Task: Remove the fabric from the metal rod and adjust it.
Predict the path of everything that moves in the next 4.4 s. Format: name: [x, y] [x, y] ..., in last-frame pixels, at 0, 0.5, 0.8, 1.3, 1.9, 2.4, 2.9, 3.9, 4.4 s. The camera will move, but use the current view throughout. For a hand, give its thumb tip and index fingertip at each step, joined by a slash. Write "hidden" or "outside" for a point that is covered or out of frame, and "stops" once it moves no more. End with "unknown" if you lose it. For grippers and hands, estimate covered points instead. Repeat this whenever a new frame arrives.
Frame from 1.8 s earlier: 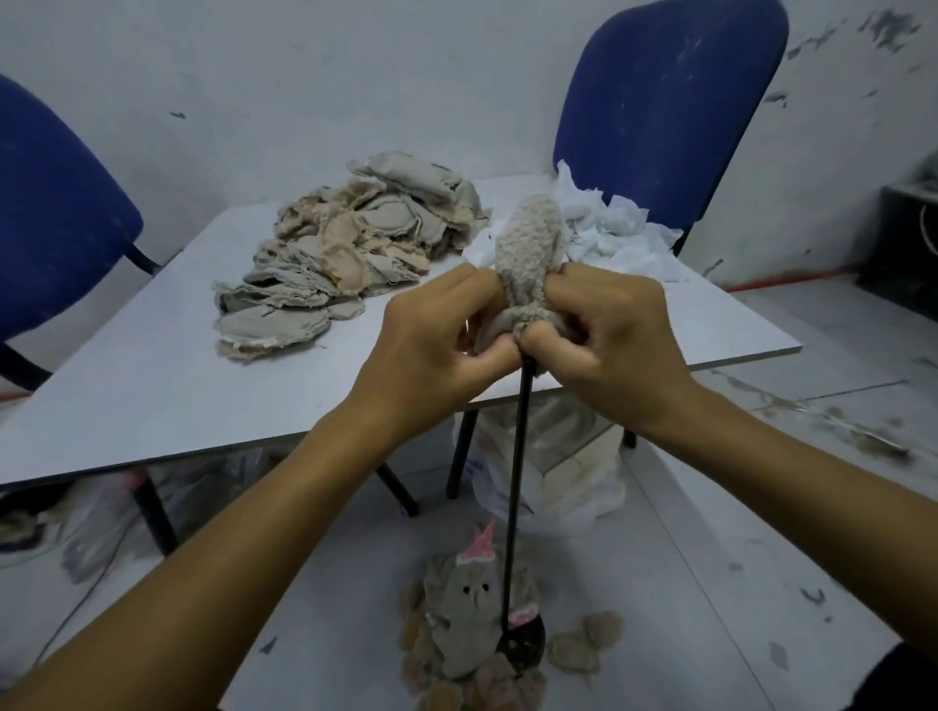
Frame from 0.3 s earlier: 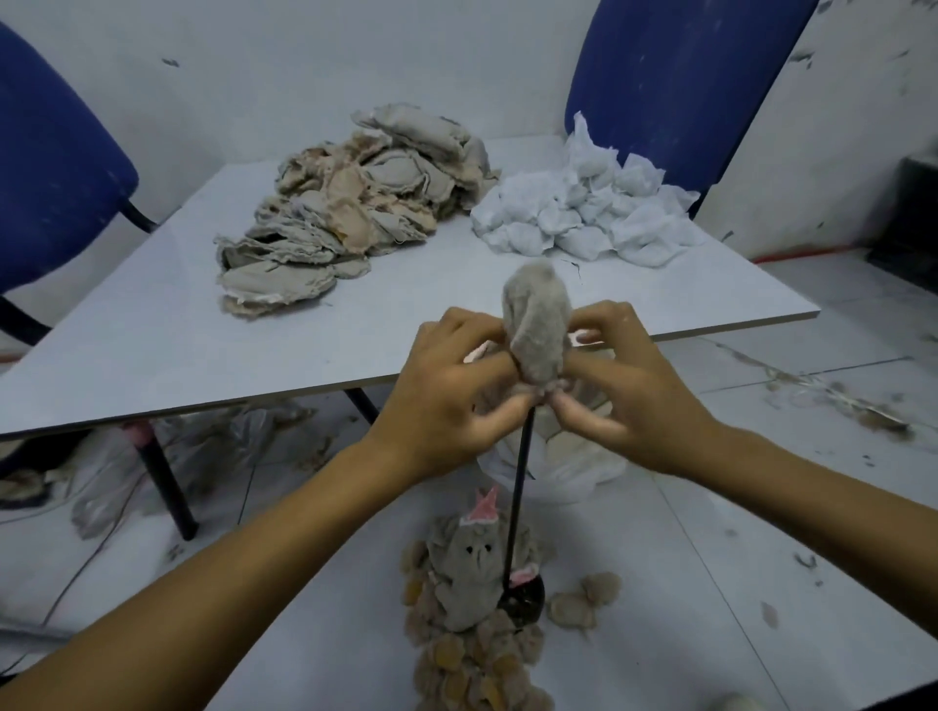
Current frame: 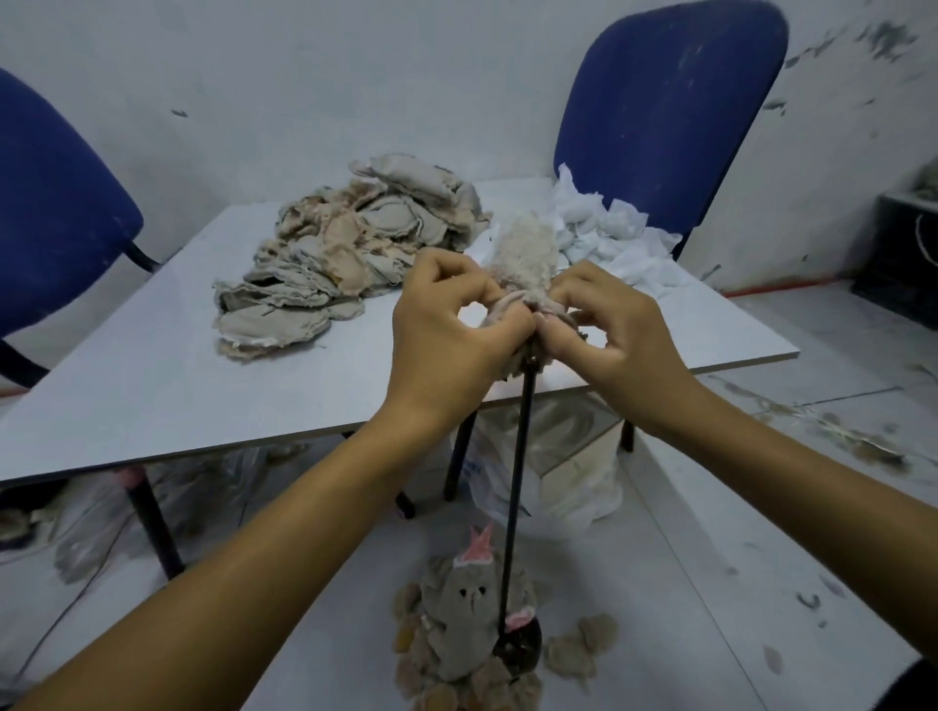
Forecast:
grey plush toy skin with pink hat: [525, 286] [508, 339] [521, 337] [532, 337] [508, 340] [502, 350] [498, 348] [496, 343] [502, 321]
left hand: [522, 306]/[507, 323] [503, 305]/[484, 326] [513, 300]/[500, 316] [551, 331]/[529, 335] [505, 306]/[493, 328] [508, 339]/[494, 335] [486, 347]/[494, 333] [486, 336]/[483, 339] [486, 323]/[488, 327]
right hand: [537, 313]/[545, 330] [543, 337]/[502, 327] [524, 327]/[532, 338] [535, 319]/[533, 333] [520, 322]/[542, 340] [499, 339]/[497, 348] [494, 337]/[517, 351] [491, 367]/[499, 354] [500, 333]/[521, 338]

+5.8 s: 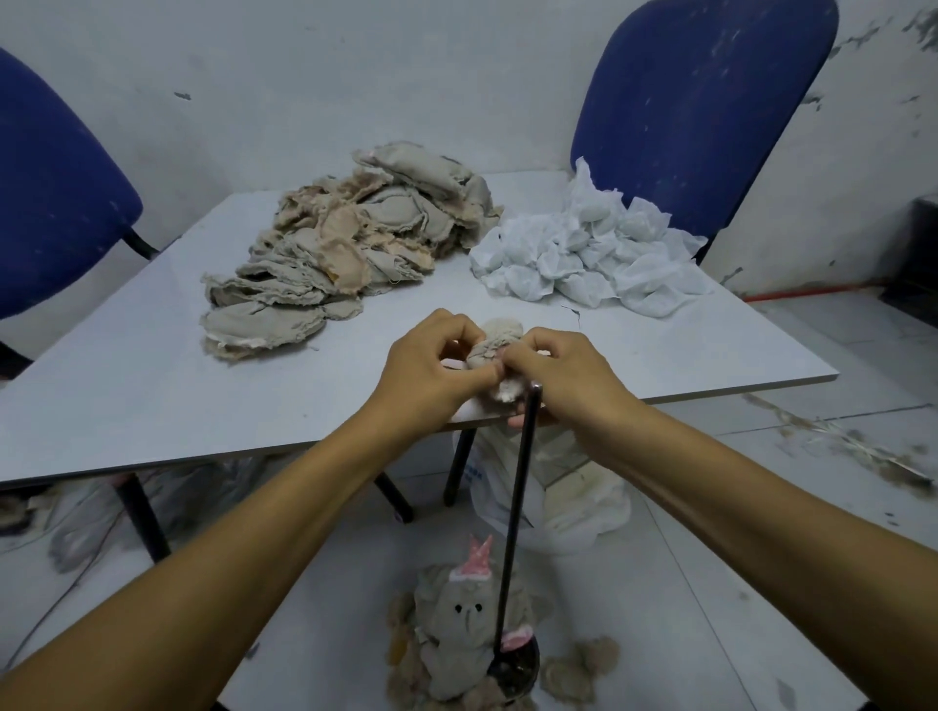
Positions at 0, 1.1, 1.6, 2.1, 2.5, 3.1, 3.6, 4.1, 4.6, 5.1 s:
grey plush toy skin with pink hat: [498, 356] [482, 351] [475, 347] [472, 333] [465, 330] [476, 330] [473, 330] [466, 340] [480, 331] [474, 331]
left hand: [500, 368]/[481, 361] [476, 342]/[464, 342] [460, 329]/[458, 334] [459, 323]/[458, 325] [479, 348]/[469, 323] [477, 345]/[470, 323] [473, 330]/[458, 330] [466, 379]/[463, 348] [487, 341]/[463, 342] [483, 335]/[464, 342]
right hand: [501, 354]/[503, 373] [488, 338]/[491, 367] [475, 359]/[494, 370] [476, 350]/[500, 363] [468, 345]/[484, 359] [483, 341]/[509, 356] [469, 350]/[481, 365] [471, 361]/[508, 361] [480, 353]/[505, 360] [482, 332]/[500, 359]

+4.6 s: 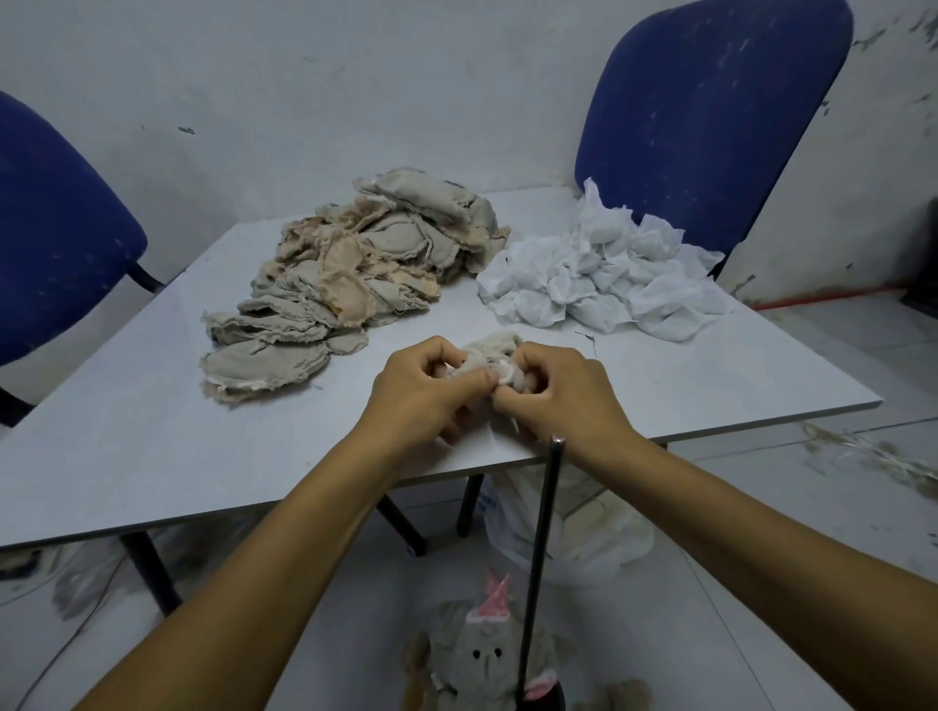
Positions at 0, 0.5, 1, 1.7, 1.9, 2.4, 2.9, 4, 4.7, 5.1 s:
grey plush toy skin with pink hat: [491, 367] [485, 368] [479, 372] [484, 376] [478, 371] [476, 366] [490, 346] [481, 371] [499, 348] [492, 382]
left hand: [499, 378]/[473, 380] [495, 372]/[474, 379] [481, 374]/[461, 378] [488, 368]/[474, 382] [468, 362]/[464, 370] [473, 383]/[459, 383] [490, 395]/[499, 364] [460, 397]/[473, 401] [396, 385]/[422, 353] [473, 367]/[478, 405]
right hand: [492, 390]/[519, 397] [493, 368]/[513, 396] [492, 369]/[498, 394] [493, 369]/[503, 385] [464, 398]/[484, 397] [480, 385]/[497, 391] [504, 368]/[540, 382] [515, 351]/[511, 340] [535, 356]/[531, 328] [512, 363]/[505, 362]

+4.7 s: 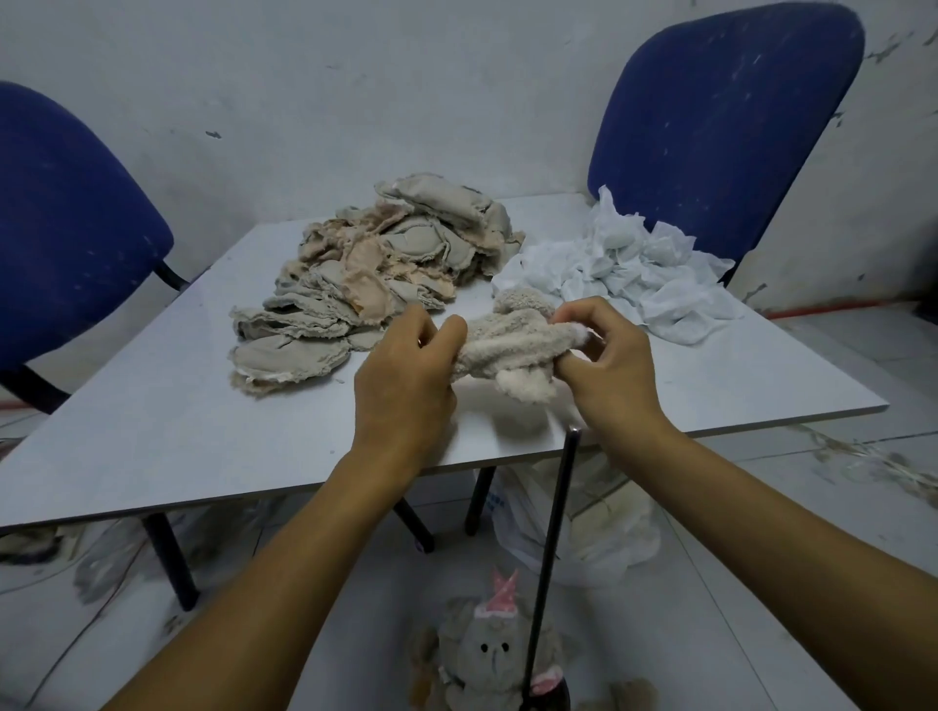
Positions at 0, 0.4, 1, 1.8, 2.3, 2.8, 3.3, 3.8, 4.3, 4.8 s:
grey plush toy skin with pink hat: [516, 346] [508, 378] [506, 355] [518, 343] [530, 381] [559, 390] [576, 396] [548, 440] [566, 471] [552, 472]
left hand: [417, 379]/[441, 349] [491, 363]/[494, 400] [482, 377]/[469, 357] [518, 326]/[516, 333] [544, 359]/[544, 372] [550, 426]/[533, 439] [565, 434]/[567, 446] [452, 408]/[441, 404] [512, 468]/[520, 462] [526, 470]/[521, 463]
right hand: [549, 354]/[547, 327] [527, 361]/[520, 360] [560, 314]/[553, 325] [522, 335]/[542, 326] [543, 352]/[533, 388] [589, 387]/[596, 384] [589, 432]/[595, 406] [533, 474]/[532, 484] [598, 496]/[595, 432] [580, 480]/[587, 433]

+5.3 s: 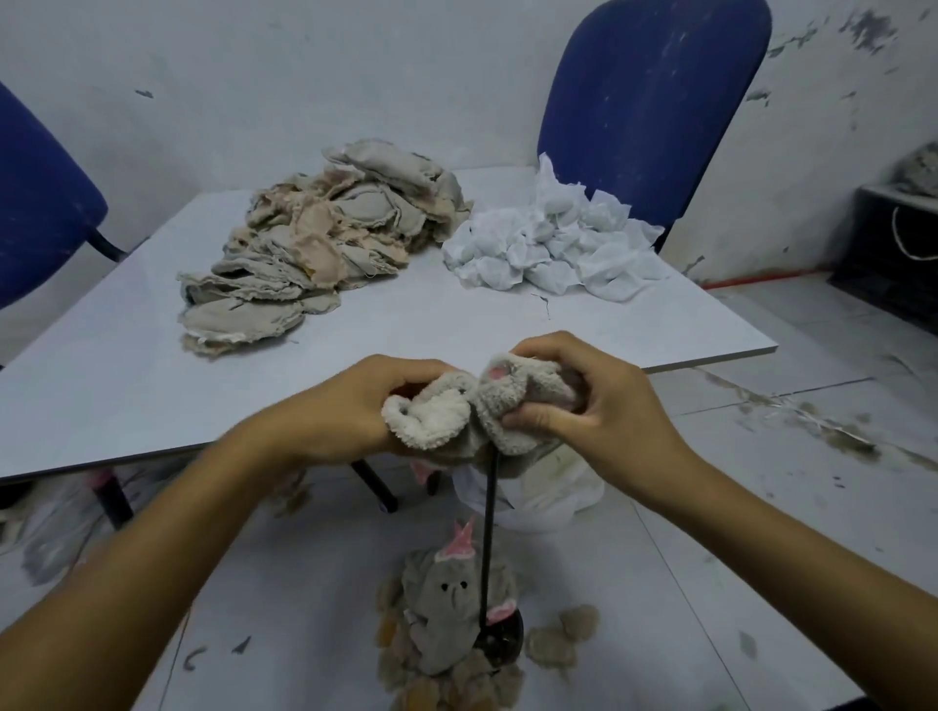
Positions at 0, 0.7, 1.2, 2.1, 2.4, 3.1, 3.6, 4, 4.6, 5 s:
grey plush toy skin with pink hat: [481, 410] [504, 426] [496, 429] [489, 436] [494, 439] [487, 431] [489, 417] [493, 421] [463, 410] [484, 420]
left hand: [442, 449]/[475, 404] [495, 431]/[490, 435] [504, 420]/[493, 434] [499, 403]/[475, 406] [497, 440]/[481, 421] [494, 427]/[493, 416] [499, 452]/[501, 375] [487, 383]/[486, 353] [453, 425]/[441, 404] [447, 448]/[429, 437]
right hand: [501, 421]/[509, 367] [499, 421]/[535, 435] [502, 427]/[515, 428] [495, 431]/[518, 423] [494, 443]/[499, 408] [496, 431]/[502, 409] [503, 438]/[508, 408] [505, 428]/[506, 413] [471, 395]/[486, 367] [497, 421]/[504, 372]

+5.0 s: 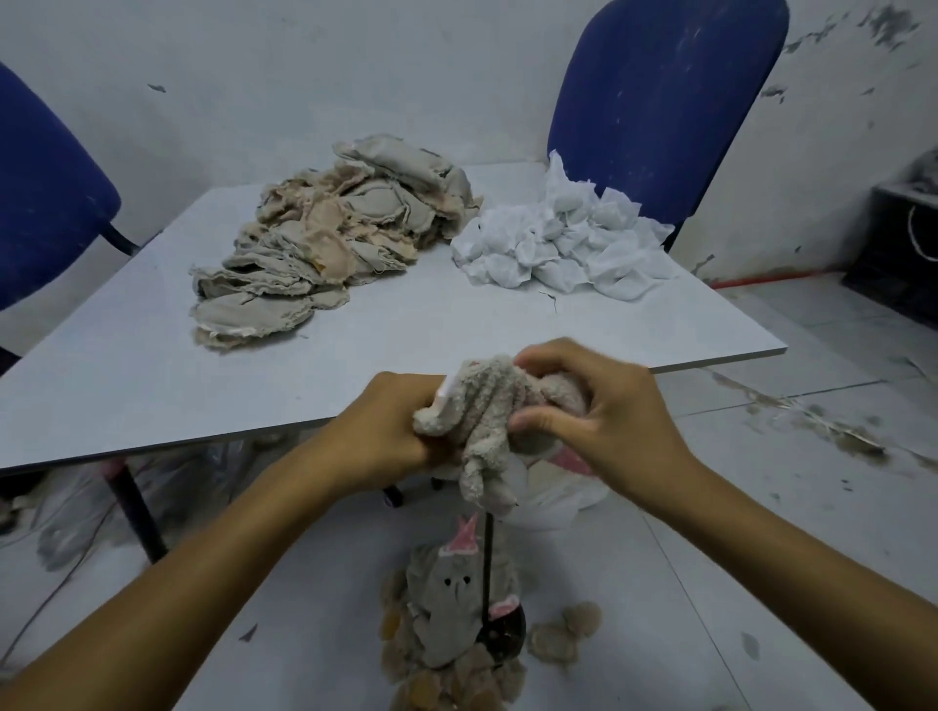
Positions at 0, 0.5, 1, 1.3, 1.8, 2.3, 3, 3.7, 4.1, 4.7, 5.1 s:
grey plush toy skin with pink hat: [491, 418] [493, 429] [486, 282] [479, 369] [489, 368] [496, 332] [472, 356] stops
small white pouch: [560, 274] [560, 274] [551, 281] [547, 284] [554, 282] [554, 286] [501, 313] [506, 325] [508, 336] [502, 340] [499, 333]
left hand: [454, 445]/[436, 433] [484, 434]/[459, 437] [445, 240]/[441, 234] [455, 327]/[464, 311] [472, 342]/[475, 333] [477, 309]/[485, 301] [475, 327]/[481, 311] [475, 319]/[474, 309] stops
right hand: [504, 419]/[511, 371] [525, 439]/[515, 418] [540, 262]/[553, 204] [559, 309]/[537, 287] [549, 300]/[554, 295] [565, 337]/[554, 298] [492, 329]/[493, 306] [484, 325]/[493, 319] [484, 338]/[482, 319] [485, 336]/[482, 321] [486, 341]/[470, 323]

